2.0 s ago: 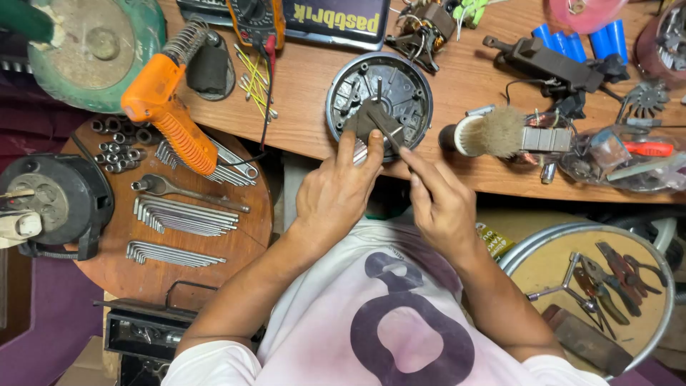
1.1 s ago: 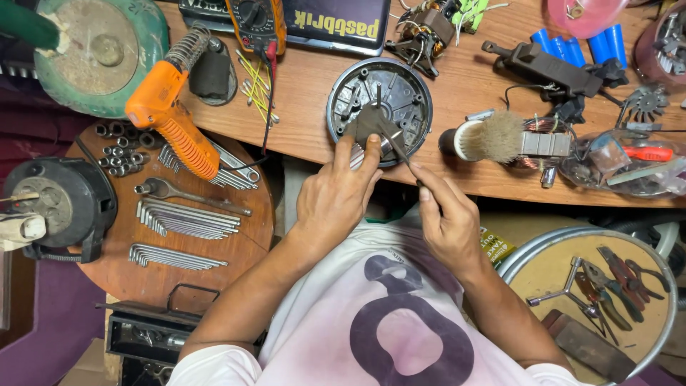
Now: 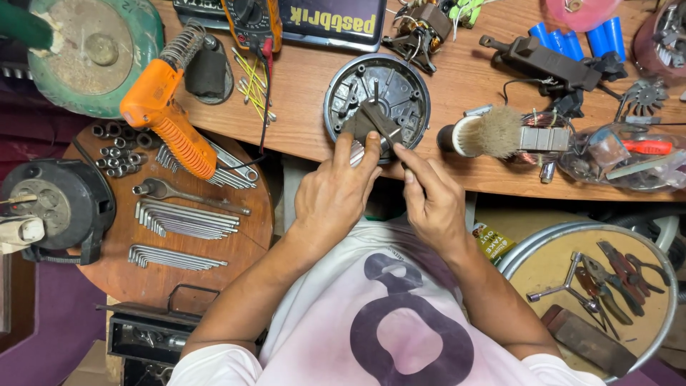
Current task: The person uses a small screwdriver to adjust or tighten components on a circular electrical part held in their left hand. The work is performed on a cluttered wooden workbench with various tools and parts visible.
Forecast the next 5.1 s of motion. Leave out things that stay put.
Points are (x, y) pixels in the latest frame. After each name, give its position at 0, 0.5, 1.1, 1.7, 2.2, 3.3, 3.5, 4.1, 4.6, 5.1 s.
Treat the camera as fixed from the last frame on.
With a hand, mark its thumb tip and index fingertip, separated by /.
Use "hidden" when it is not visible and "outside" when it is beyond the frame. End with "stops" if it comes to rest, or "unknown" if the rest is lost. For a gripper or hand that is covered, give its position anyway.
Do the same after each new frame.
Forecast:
flat metal file with black handle: (393, 145) (401, 159) (398, 156) (392, 143) (405, 160) (398, 152) (390, 142) (416, 164) (398, 150) (396, 150)
right hand: (408, 170)/(391, 145) (416, 185)/(400, 160) (412, 185)/(396, 158) (404, 166)/(388, 141) (417, 186)/(403, 162) (413, 178)/(396, 152) (402, 168)/(387, 141) (421, 187)/(421, 157) (408, 174)/(395, 149) (407, 174)/(393, 148)

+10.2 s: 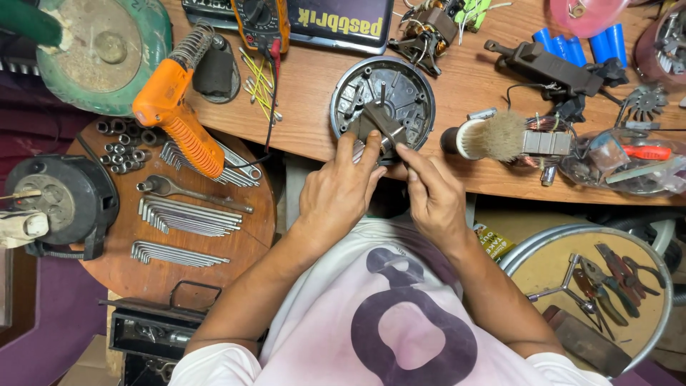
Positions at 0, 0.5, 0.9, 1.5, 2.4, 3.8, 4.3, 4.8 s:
flat metal file with black handle: (397, 145) (403, 156) (401, 153) (406, 161) (401, 153) (394, 141) (404, 160) (399, 142)
right hand: (410, 169)/(394, 145) (415, 175)/(400, 152) (413, 172)/(397, 151) (420, 183)/(405, 162) (414, 175)/(400, 153) (407, 164)/(390, 140) (419, 184)/(404, 162) (410, 164)/(394, 141)

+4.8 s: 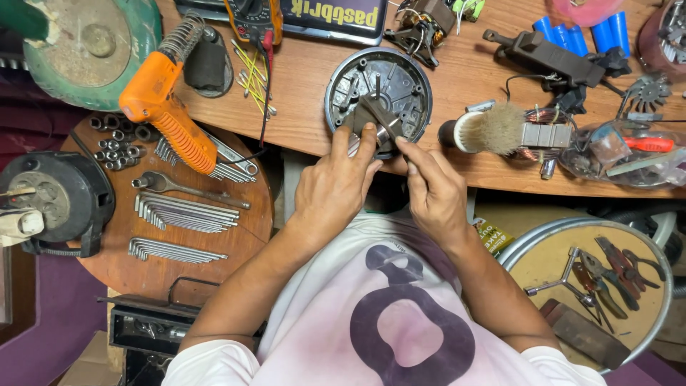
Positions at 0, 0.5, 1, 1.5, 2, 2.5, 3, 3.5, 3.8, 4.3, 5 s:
flat metal file with black handle: (397, 139) (404, 156) (396, 145) (400, 152) (399, 149) (403, 155) (397, 148) (400, 157) (399, 148) (400, 157) (400, 156)
right hand: (408, 162)/(392, 138) (418, 179)/(403, 157) (408, 166)/(392, 143) (417, 176)/(400, 153) (413, 171)/(398, 149) (418, 179)/(404, 156) (409, 168)/(393, 147) (415, 180)/(399, 159) (413, 171)/(398, 149) (416, 181)/(400, 157) (415, 178)/(399, 155)

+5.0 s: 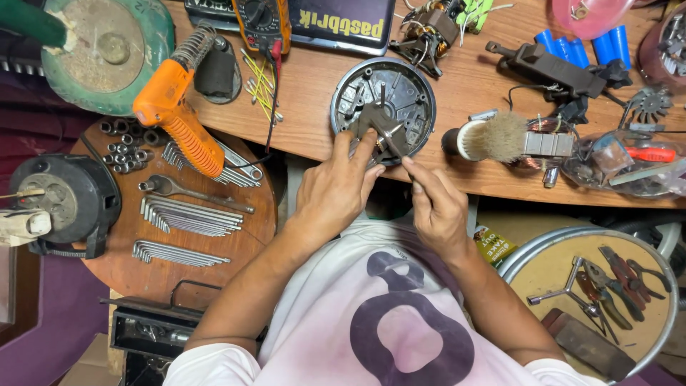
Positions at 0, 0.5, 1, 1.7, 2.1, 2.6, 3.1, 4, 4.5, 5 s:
flat metal file with black handle: (402, 159) (397, 144) (405, 161) (418, 158) (414, 160) (411, 157) (413, 156) (408, 157) (400, 138) (410, 154)
right hand: (416, 181)/(401, 158) (408, 166)/(393, 143) (420, 185)/(404, 164) (430, 183)/(421, 158) (427, 189)/(418, 164) (423, 181)/(411, 156) (424, 176)/(411, 153) (419, 181)/(406, 158) (411, 162)/(397, 138) (422, 178)/(408, 156)

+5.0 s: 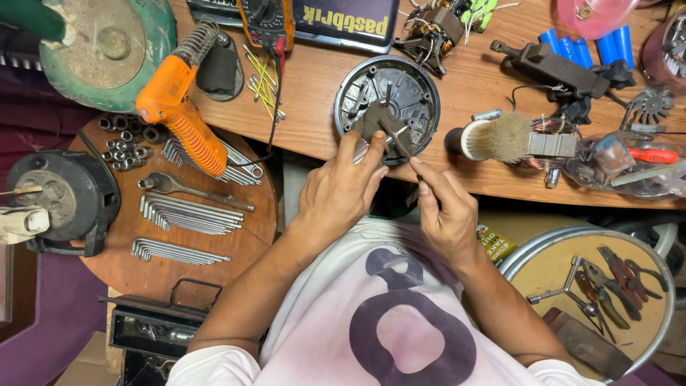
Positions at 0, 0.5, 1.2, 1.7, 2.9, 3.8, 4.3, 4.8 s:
flat metal file with black handle: (409, 159) (404, 146) (407, 151) (410, 161) (399, 142) (409, 163) (400, 138) (410, 157)
right hand: (421, 183)/(407, 161) (414, 171)/(400, 148) (418, 175)/(403, 151) (422, 185)/(409, 162) (409, 166)/(396, 141) (419, 187)/(407, 163) (413, 160)/(399, 139) (422, 181)/(408, 157)

